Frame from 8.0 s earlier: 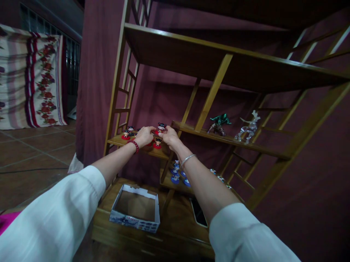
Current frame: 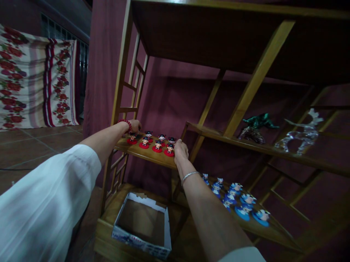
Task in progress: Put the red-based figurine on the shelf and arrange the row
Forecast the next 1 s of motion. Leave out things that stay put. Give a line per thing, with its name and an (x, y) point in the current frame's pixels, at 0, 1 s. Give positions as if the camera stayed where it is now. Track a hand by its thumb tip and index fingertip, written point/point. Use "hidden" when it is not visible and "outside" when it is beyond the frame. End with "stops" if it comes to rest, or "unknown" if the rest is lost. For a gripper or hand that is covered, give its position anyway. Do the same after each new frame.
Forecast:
left hand: (137, 134)/(141, 130) (148, 138)/(151, 136)

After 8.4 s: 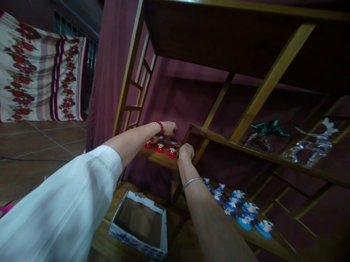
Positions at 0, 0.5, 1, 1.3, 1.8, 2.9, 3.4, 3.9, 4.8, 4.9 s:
left hand: (170, 137)/(176, 135) (168, 128)/(173, 130) (152, 136)/(158, 138) (152, 161)/(159, 163) (167, 212)/(177, 208) (134, 143)/(128, 131) (138, 141)/(131, 130) (137, 141)/(132, 131) (152, 147)/(143, 139) (151, 147)/(142, 139)
right hand: (185, 146)/(182, 144) (185, 142)/(183, 139) (180, 149)/(181, 140) (178, 174)/(177, 161) (187, 216)/(181, 198) (175, 167)/(167, 156) (173, 155)/(170, 153) stops

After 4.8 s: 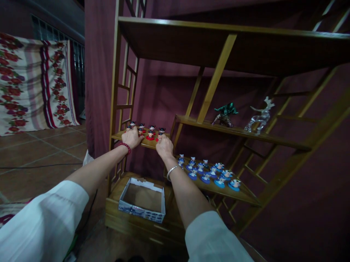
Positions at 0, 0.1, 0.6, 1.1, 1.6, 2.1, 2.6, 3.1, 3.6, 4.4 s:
left hand: (144, 136)/(136, 131) (143, 136)/(136, 131) (142, 135)/(135, 130) (155, 141)/(153, 136) (160, 141)/(153, 142) (156, 139)/(153, 140) (155, 140)/(153, 141) (154, 140)/(152, 141) (154, 140)/(152, 141) (147, 152)/(150, 143)
right hand: (161, 141)/(158, 139) (161, 141)/(158, 139) (161, 141)/(159, 140) (161, 141)/(158, 139) (160, 141)/(158, 140) (160, 140)/(164, 136) (159, 140)/(167, 133) (156, 140)/(165, 135) (156, 141)/(165, 137) (161, 151)/(160, 143)

